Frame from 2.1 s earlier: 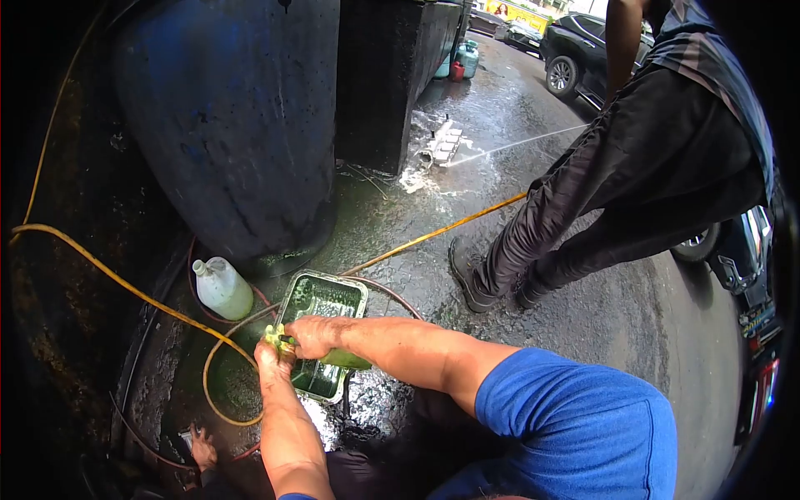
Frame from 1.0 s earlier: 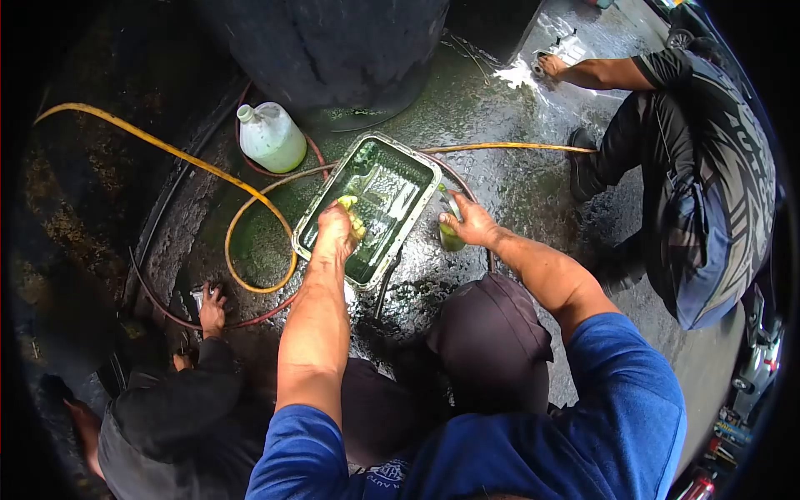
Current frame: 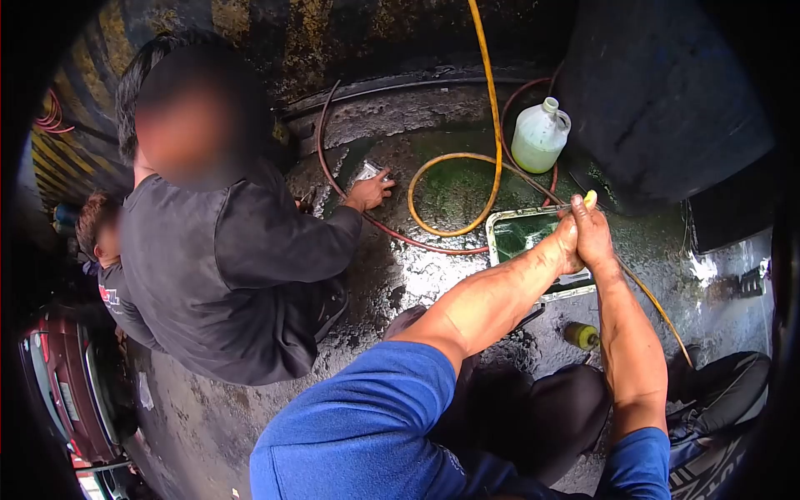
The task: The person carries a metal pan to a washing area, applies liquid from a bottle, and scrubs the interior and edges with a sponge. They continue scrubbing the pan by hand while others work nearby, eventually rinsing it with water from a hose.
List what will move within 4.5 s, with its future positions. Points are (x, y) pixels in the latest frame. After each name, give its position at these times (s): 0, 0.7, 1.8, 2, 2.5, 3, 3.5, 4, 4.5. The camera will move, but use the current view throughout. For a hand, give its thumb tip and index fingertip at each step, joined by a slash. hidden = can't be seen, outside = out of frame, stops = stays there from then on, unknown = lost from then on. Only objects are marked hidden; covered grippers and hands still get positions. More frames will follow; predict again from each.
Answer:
left hand: (581, 189)/(595, 209) (590, 206)/(599, 207) (531, 154)/(537, 163) (517, 150)/(529, 162) (535, 188)/(542, 194) (621, 241)/(608, 203) (587, 214)/(591, 223) (507, 234)/(503, 238) (513, 256)/(515, 254)
right hand: (570, 198)/(563, 214) (594, 208)/(609, 199) (478, 259)/(477, 254) (519, 199)/(506, 203) (553, 203)/(555, 196) (616, 202)/(595, 201) (571, 218)/(572, 219) (565, 293)/(565, 288) (556, 285)/(570, 305)

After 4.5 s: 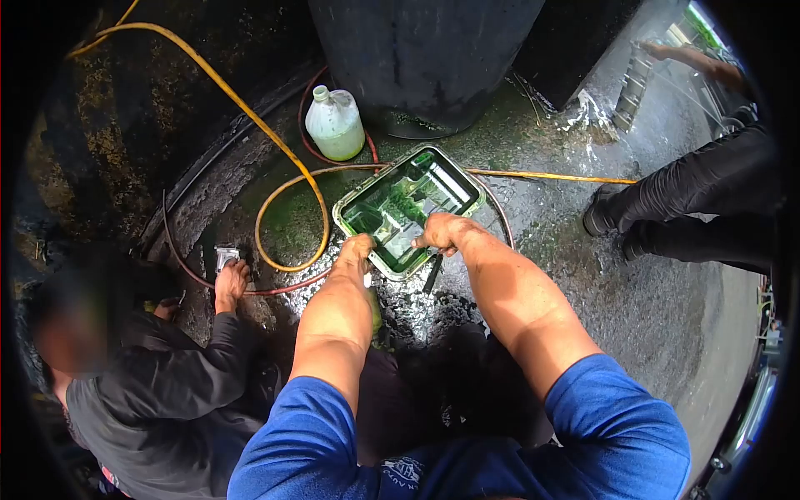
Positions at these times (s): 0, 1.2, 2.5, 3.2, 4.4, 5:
metal oil pan: (408, 210) (553, 274) outside hidden hidden (98, 431)
left hand: (372, 240)/(374, 237) (333, 409)/(348, 452) unknown
right hand: (411, 239)/(439, 246) (724, 340)/(722, 364) unknown

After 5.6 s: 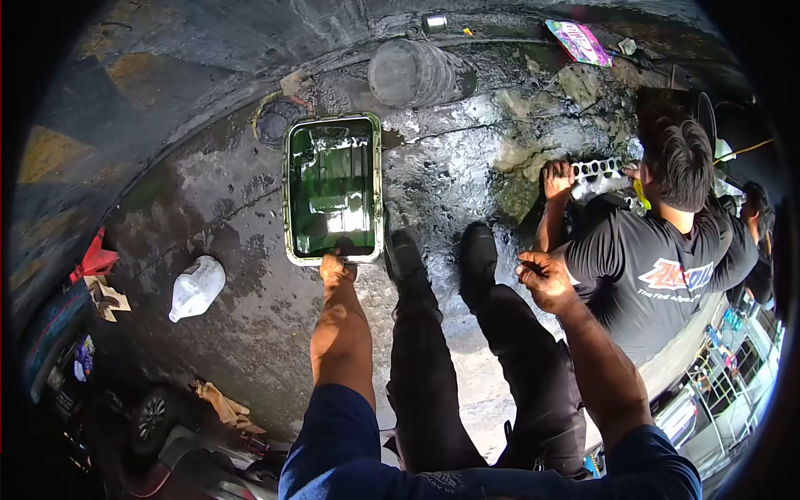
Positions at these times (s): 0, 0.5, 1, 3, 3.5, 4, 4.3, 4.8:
green scouring sponge: hidden hidden hidden (650, 109) (651, 112) (652, 115) (677, 107) (523, 167)
black bucket of soapy water: (681, 122) (681, 122) (681, 122) hidden (647, 122) stops
left hand: (338, 246)/(342, 248) (293, 220)/(292, 217) unknown
right hand: (519, 271)/(517, 261) (517, 214)/(515, 209) (636, 84)/(637, 92) unknown

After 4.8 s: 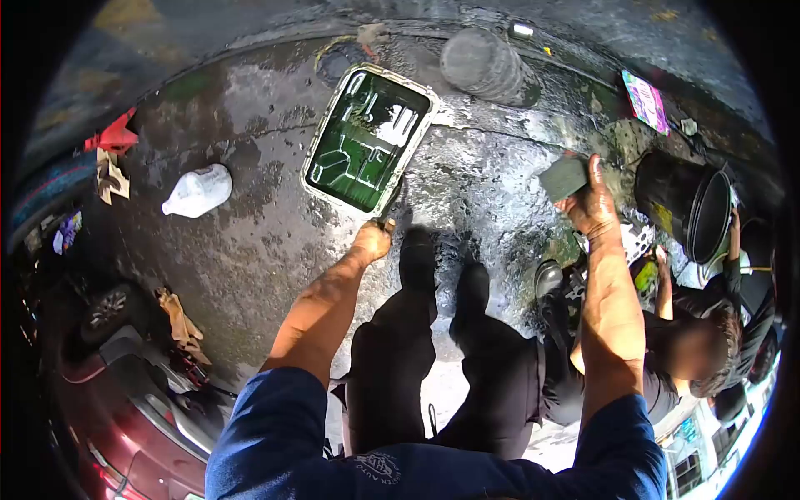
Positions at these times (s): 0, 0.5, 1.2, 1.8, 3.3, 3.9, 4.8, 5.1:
metal oil pan: (369, 139) (393, 172) (394, 171) (399, 175) (401, 173) (397, 172) (393, 176) (400, 172)
green scouring sponge: (562, 177) (385, 173) (344, 183) (384, 210) (462, 155) (319, 170) (347, 139) (448, 154)
left hand: (392, 221)/(379, 225) (346, 248)/(334, 249) (338, 228)/(329, 239) stops
right hand: (598, 156)/(566, 154) (393, 183)/(390, 160) (351, 189)/(348, 173) (388, 210)/(380, 202) (469, 153)/(464, 139) (331, 170)/(323, 173) (367, 134)/(352, 133) (466, 153)/(456, 147)

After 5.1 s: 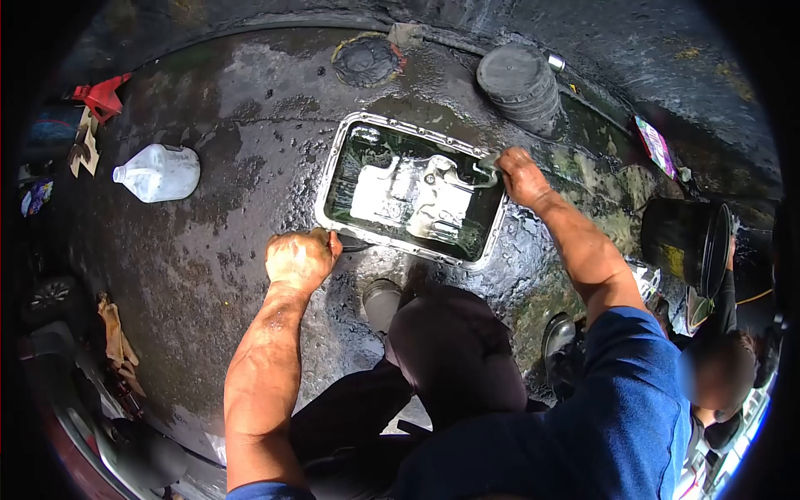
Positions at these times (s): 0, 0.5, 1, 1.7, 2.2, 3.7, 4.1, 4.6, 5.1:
metal oil pan: (412, 190) (401, 193) (416, 186) (425, 189) (413, 187) (370, 226) (376, 219) (385, 202) (415, 184)
green scouring sponge: (489, 164) (356, 110) (346, 202) (489, 165) (447, 164) hidden hidden (365, 224) (390, 225)
left hand: (333, 236)/(317, 246) (334, 234)/(319, 244) (337, 235)/(322, 244) (335, 235)/(321, 246) (336, 235)/(321, 246) (330, 254)/(325, 254) (331, 250)/(324, 251) (335, 239)/(325, 247) (337, 233)/(322, 245)
right hand: (503, 170)/(494, 161) (368, 118)/(359, 113) (349, 230)/(340, 232) (499, 174)/(496, 169) (454, 176)/(449, 164) (374, 217)/(359, 216) (346, 216)/(336, 204) (377, 236)/(373, 224) (389, 246)/(385, 225)

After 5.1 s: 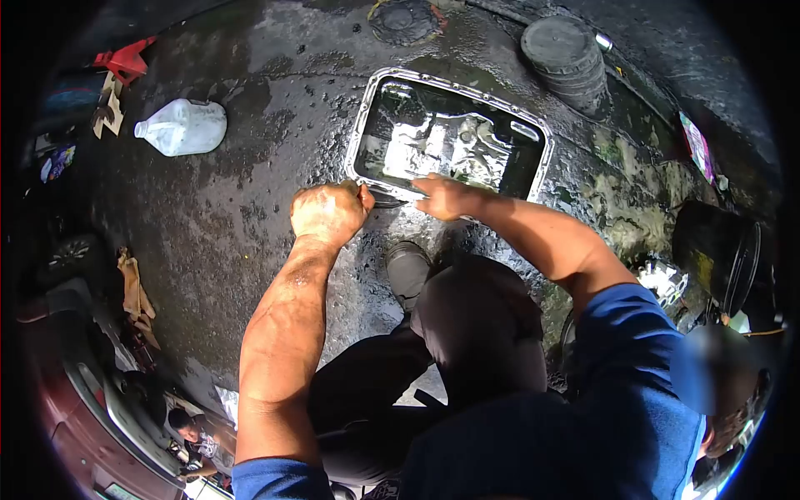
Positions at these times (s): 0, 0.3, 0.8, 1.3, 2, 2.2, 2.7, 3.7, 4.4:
green scouring sponge: (421, 186) (412, 182) (494, 160) (456, 169) (492, 190) (494, 161) (470, 192) (534, 122) (484, 129)
right hand: (418, 208)/(416, 186) (411, 199)/(410, 186) (503, 180)/(494, 173) (466, 180)/(452, 171) (505, 191)/(499, 188) (502, 173)/(497, 165) (486, 202)/(473, 194) (538, 141)/(532, 136) (491, 118)/(489, 107)

